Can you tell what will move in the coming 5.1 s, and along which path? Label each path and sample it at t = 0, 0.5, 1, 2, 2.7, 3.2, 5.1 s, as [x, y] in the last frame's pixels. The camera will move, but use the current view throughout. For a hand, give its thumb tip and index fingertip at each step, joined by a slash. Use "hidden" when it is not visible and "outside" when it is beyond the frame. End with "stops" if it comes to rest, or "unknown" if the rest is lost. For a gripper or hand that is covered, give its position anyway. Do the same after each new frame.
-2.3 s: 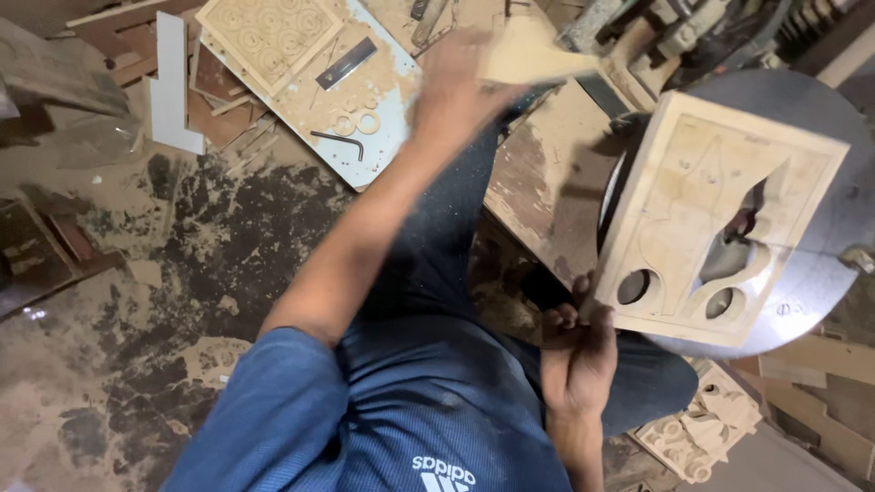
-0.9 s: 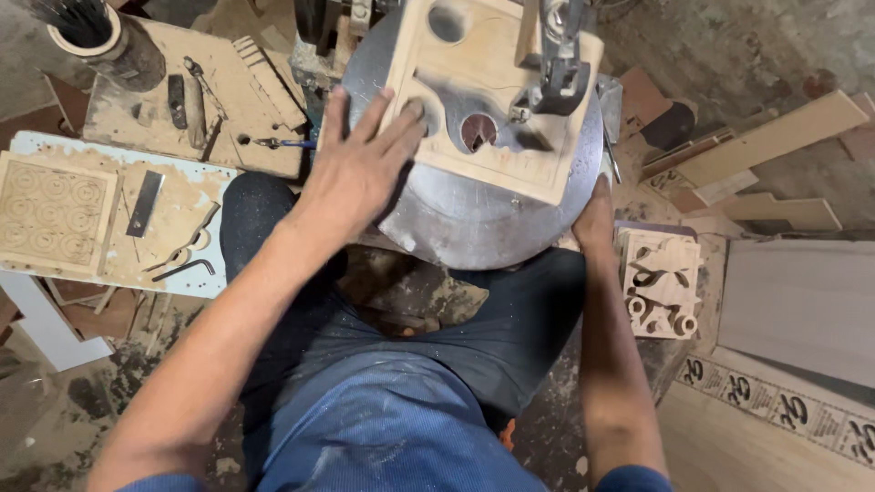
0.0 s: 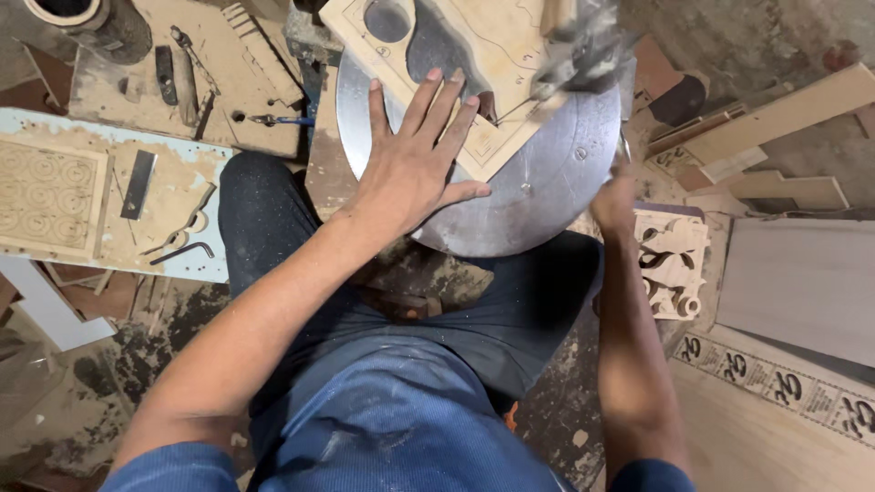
wooden panel with cut-out pattern: [458, 48] [469, 65] [475, 82] [461, 80] [451, 83] [401, 82] [376, 129]
left hand: [488, 192]/[469, 97] [487, 196]/[480, 102] [489, 195]/[482, 102] [491, 187]/[474, 94] [492, 182]/[472, 89] [449, 171]/[448, 114] [314, 88]/[295, 68]
right hand: [592, 162]/[608, 134] [502, 162]/[547, 113] [504, 163]/[545, 112] [499, 152]/[532, 105] [492, 158]/[525, 115] [504, 148]/[503, 121] [501, 134]/[501, 104]

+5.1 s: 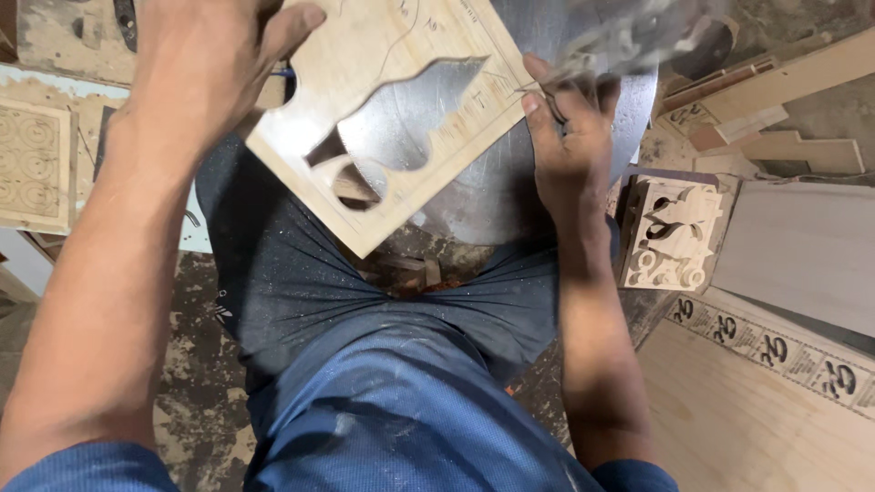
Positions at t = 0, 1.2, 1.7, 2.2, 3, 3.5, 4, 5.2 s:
wooden panel with cut-out pattern: [383, 89] [412, 170] [409, 169] outside [469, 17] [453, 34] [477, 23] [452, 92]
pliers with one yellow handle: hidden hidden hidden hidden [684, 82] [684, 82] [725, 27] [472, 287]
left hand: [308, 35]/[284, 7] [342, 183]/[358, 168] [336, 178]/[342, 164] [402, 34]/outside [432, 32]/outside [425, 75]/[401, 2] [414, 75]/[416, 9] unknown
right hand: [530, 99]/[532, 62] [532, 97]/[522, 60] [531, 104]/[528, 70] [524, 150]/[518, 115] [595, 148]/[589, 135] [631, 92]/[640, 81] [645, 75]/[653, 76] [460, 292]/[448, 284]

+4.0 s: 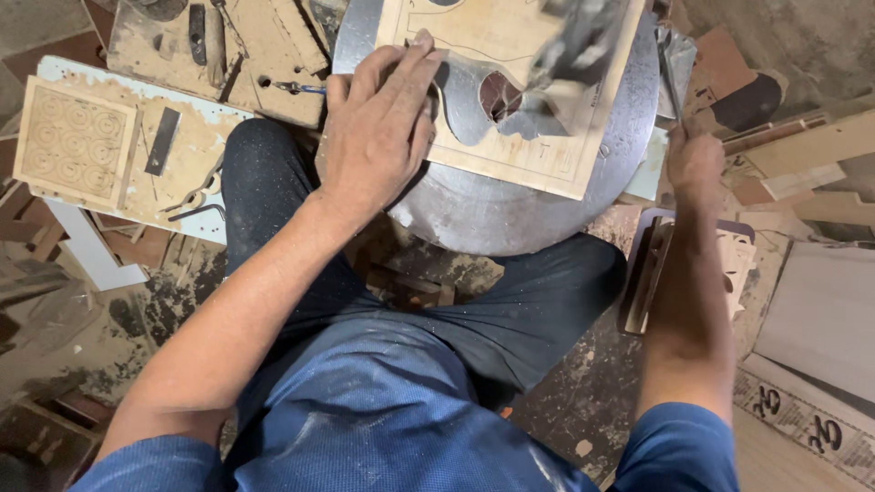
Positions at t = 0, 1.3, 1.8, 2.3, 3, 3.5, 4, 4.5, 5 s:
wooden panel with cut-out pattern: [503, 66] [476, 128] stops
pliers with one yellow handle: [670, 79] [477, 314] [459, 284] [435, 247] [390, 240] [428, 264] [432, 283] [448, 195] [431, 183]
right hand: [679, 120]/[689, 122] [468, 319]/[459, 310] [463, 284]/[460, 277] [464, 229]/[463, 216] [408, 204]/[406, 191] [446, 215]/[440, 208] [416, 260]/[398, 254] [450, 212]/[419, 175] [451, 179]/[420, 161]

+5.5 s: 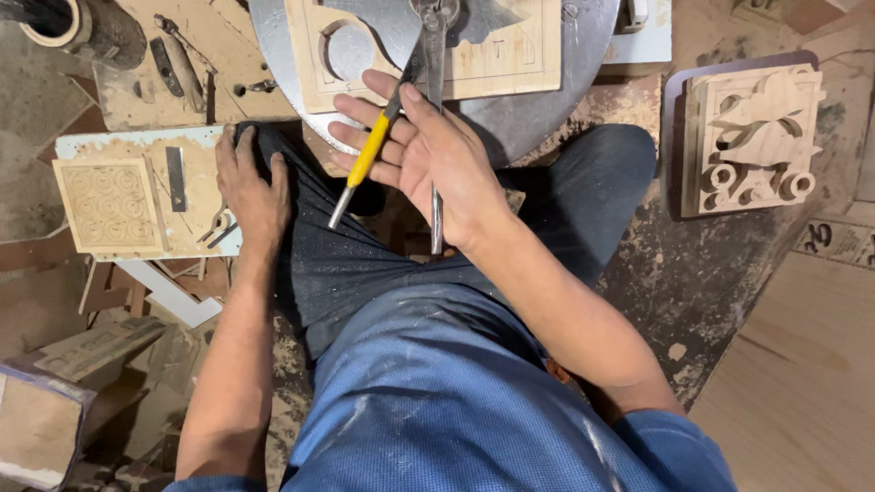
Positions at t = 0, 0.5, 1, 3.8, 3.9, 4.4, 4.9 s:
wooden panel with cut-out pattern: [424, 30] [424, 30] [424, 30] [424, 30] outside [427, 14] [274, 130]
pliers with one yellow handle: [410, 107] [410, 110] [401, 106] hidden hidden outside outside
left hand: [278, 159]/[249, 130] [277, 158]/[248, 130] [277, 156]/[248, 129] outside [468, 4]/outside outside [301, 54]/[334, 50]
right hand: [415, 92]/[368, 84] [405, 82]/[366, 89] [392, 73]/[354, 90] outside outside [586, 25]/outside [437, 18]/[392, 14]

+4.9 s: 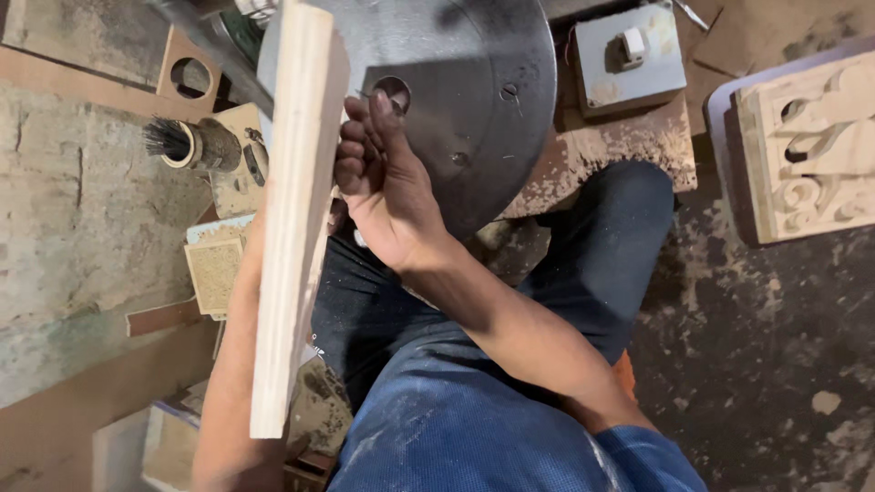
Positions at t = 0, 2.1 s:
wooden panel with cut-out pattern: [298, 212] [355, 158]
left hand: [298, 154]/[329, 144] [404, 76]/[404, 37]

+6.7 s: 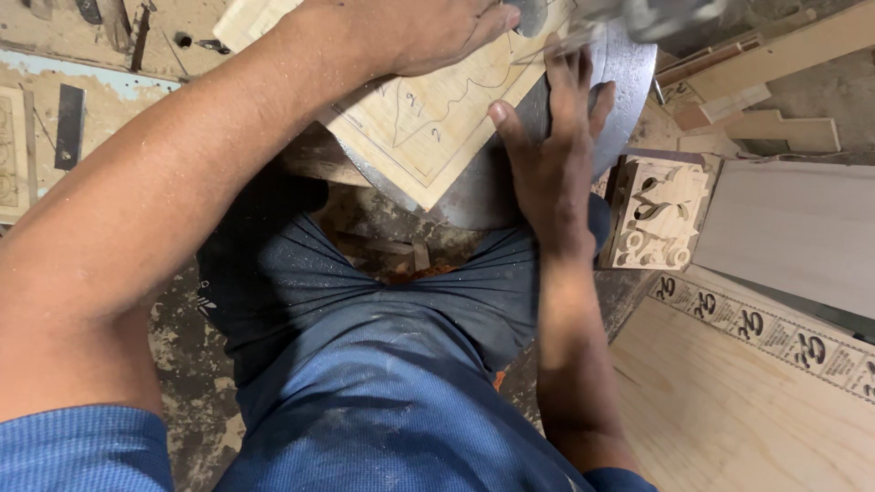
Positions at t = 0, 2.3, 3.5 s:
wooden panel with cut-out pattern: [410, 75] [417, 115] [445, 121]
right hand: [490, 108]/[552, 45] [550, 129]/[552, 105] [567, 102]/[566, 101]

